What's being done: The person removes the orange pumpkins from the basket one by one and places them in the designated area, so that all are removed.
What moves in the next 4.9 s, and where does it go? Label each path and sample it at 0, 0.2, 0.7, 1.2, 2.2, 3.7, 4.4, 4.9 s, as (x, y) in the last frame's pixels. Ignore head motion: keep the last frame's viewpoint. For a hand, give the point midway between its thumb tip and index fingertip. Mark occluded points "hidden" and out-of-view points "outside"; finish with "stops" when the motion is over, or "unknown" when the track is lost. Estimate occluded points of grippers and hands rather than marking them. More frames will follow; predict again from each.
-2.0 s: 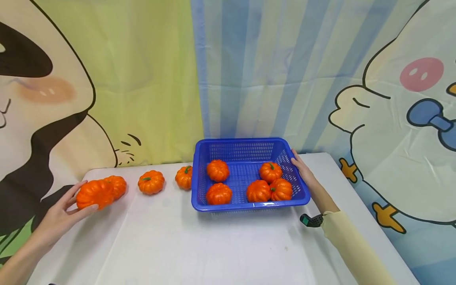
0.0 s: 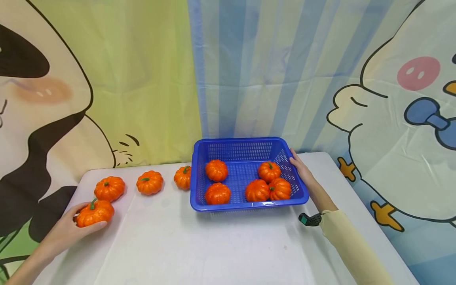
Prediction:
orange toy pumpkin: (257, 191) (257, 191) (257, 191) (257, 191) (257, 191) (258, 191) (239, 162) (167, 174)
left hand: (89, 211) (91, 214) (95, 219) (91, 205) (177, 228) (265, 189) (242, 163) (167, 170)

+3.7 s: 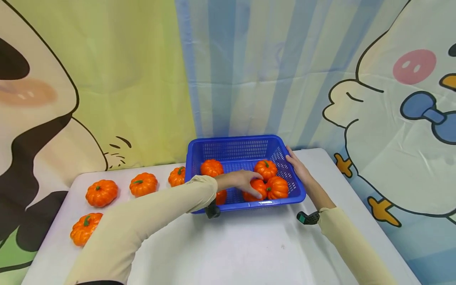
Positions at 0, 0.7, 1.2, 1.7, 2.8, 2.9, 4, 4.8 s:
orange toy pumpkin: (254, 190) (234, 162) (160, 177) (130, 209) (127, 219) (128, 219) (137, 222) (140, 233)
left hand: (261, 188) (237, 163) (160, 172) (126, 203) (126, 212) (125, 214) (138, 219) (140, 214)

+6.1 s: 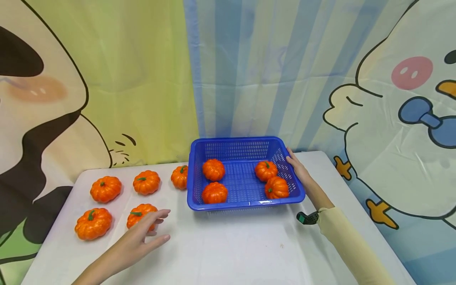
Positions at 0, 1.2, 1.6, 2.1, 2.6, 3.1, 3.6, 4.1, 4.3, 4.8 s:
orange toy pumpkin: (214, 170) (214, 170) (214, 170) (213, 157) (188, 171) (161, 194) (163, 202) (164, 206) stops
left hand: (168, 225) (223, 166) (221, 172) (219, 159) (195, 169) (167, 188) (169, 196) (170, 200) stops

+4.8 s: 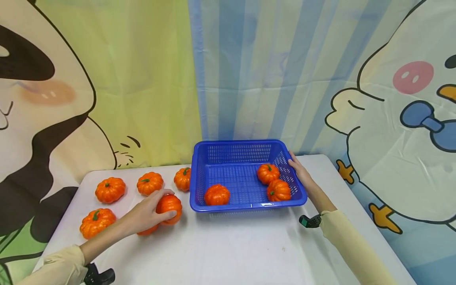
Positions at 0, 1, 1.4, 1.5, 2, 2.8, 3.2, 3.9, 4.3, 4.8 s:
orange toy pumpkin: (169, 209) (174, 210) (179, 209) (180, 209) (182, 208) (183, 212) stops
left hand: (172, 203) (172, 210) (175, 212) (177, 210) (181, 210) (181, 208) (183, 207) (193, 221) (207, 221) (259, 179)

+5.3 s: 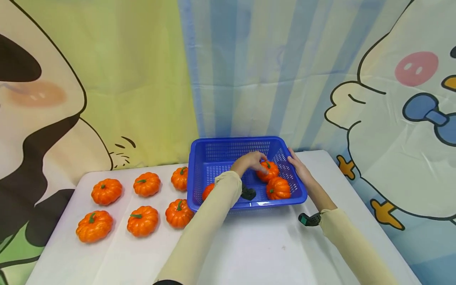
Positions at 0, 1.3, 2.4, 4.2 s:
orange toy pumpkin: (268, 171) (233, 165) (146, 240) (81, 275)
left hand: (267, 166) (235, 165) (142, 238) unknown

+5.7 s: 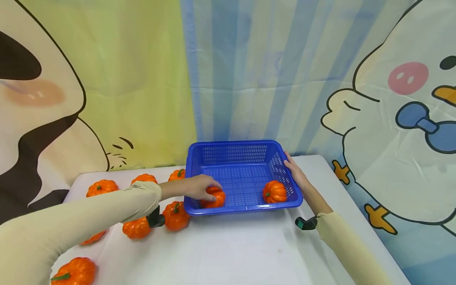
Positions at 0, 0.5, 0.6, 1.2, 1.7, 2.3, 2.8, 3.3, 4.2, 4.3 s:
orange toy pumpkin: (213, 197) (217, 197) (222, 189) (174, 200) (141, 225) (133, 231) (136, 241) (140, 249) (132, 260) (132, 261)
left hand: (218, 197) (225, 199) (228, 194) (181, 203) (146, 221) (136, 229) (138, 237) (141, 246) (132, 265) (131, 266)

